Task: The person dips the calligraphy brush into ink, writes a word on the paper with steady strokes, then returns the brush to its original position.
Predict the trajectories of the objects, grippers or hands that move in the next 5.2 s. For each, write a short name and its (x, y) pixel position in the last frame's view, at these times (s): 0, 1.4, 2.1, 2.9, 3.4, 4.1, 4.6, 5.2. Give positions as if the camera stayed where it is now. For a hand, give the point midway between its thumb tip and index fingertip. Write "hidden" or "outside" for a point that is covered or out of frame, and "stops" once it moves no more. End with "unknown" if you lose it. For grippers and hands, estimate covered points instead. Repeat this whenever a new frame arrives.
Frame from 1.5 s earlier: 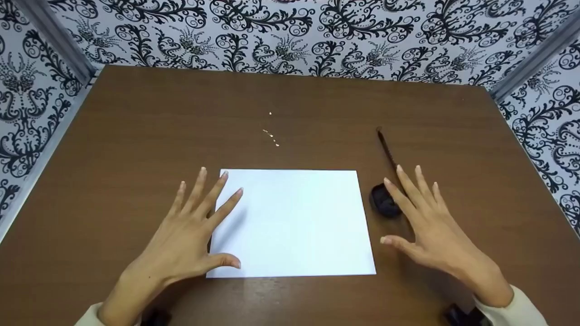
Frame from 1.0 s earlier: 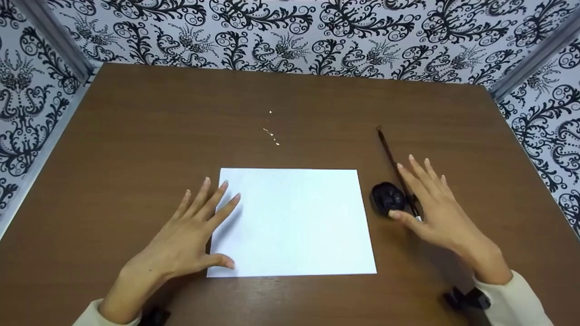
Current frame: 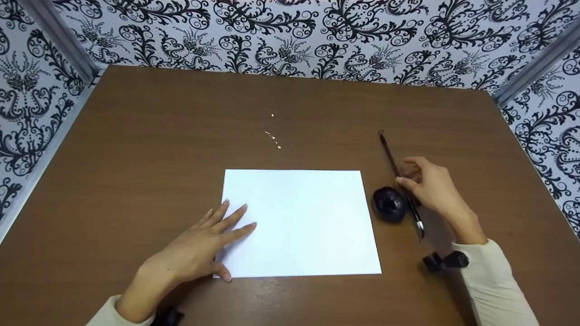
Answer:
dark wooden calligraphy brush: (402, 184) (443, 152) (418, 154) (423, 151) (421, 145) (310, 126) (269, 128) (262, 135)
right hand: (404, 171) (439, 156) (414, 163) (418, 162) (415, 154) (307, 136) (268, 137) (261, 144)

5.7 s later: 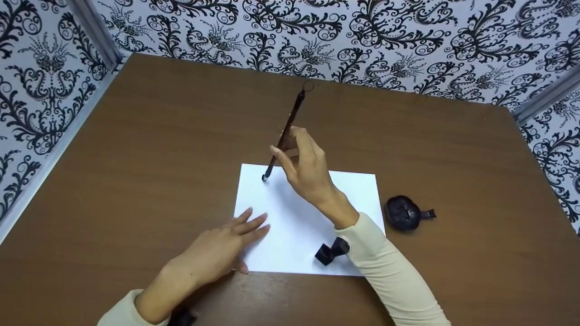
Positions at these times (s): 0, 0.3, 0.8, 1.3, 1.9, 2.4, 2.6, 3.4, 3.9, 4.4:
dark wooden calligraphy brush: (284, 136) (281, 139) (274, 145) (268, 150) (285, 137) (283, 138) (283, 139) (278, 145) (282, 143) (287, 138)
right hand: (278, 145) (275, 148) (268, 153) (264, 159) (278, 147) (277, 148) (277, 148) (275, 153) (278, 152) (282, 146)

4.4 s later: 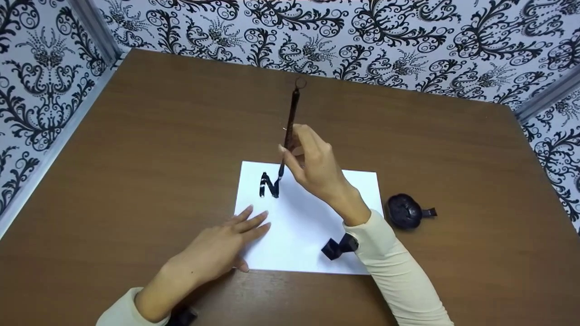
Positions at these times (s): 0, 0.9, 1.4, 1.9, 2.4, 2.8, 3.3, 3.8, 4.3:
dark wooden calligraphy brush: (288, 136) (311, 136) (309, 137) (306, 138) (304, 139) (302, 141) (299, 144) (302, 144) (306, 142)
right hand: (283, 143) (304, 147) (301, 146) (299, 147) (298, 148) (296, 151) (295, 154) (298, 153) (301, 150)

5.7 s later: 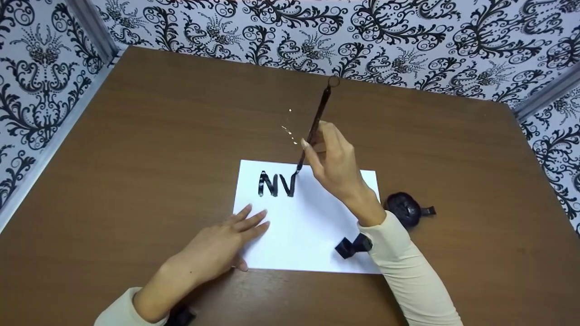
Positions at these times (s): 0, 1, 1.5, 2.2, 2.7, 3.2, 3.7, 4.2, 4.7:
dark wooden calligraphy brush: (314, 131) (339, 131) (335, 132) (332, 133) (327, 136) (322, 140) (319, 143) (315, 145) (329, 139)
right hand: (308, 138) (330, 141) (327, 140) (323, 142) (319, 145) (316, 149) (312, 153) (310, 156) (322, 149)

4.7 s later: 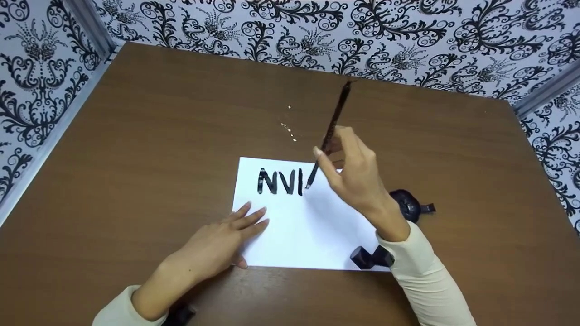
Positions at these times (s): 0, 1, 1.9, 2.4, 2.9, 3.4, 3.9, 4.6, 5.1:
dark wooden calligraphy brush: (329, 136) (334, 130) (325, 135) (323, 139) (330, 134) (337, 127) (334, 128) (333, 130) (328, 134)

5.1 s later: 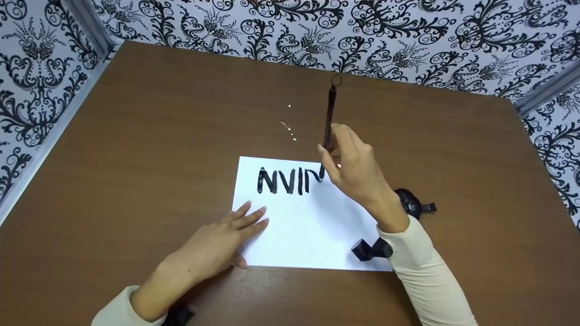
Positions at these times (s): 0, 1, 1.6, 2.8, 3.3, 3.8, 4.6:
dark wooden calligraphy brush: (328, 133) (315, 144) (310, 147) (359, 137) (352, 142) (350, 143) (347, 147)
right hand: (324, 144) (311, 155) (307, 157) (349, 148) (344, 152) (341, 155) (339, 161)

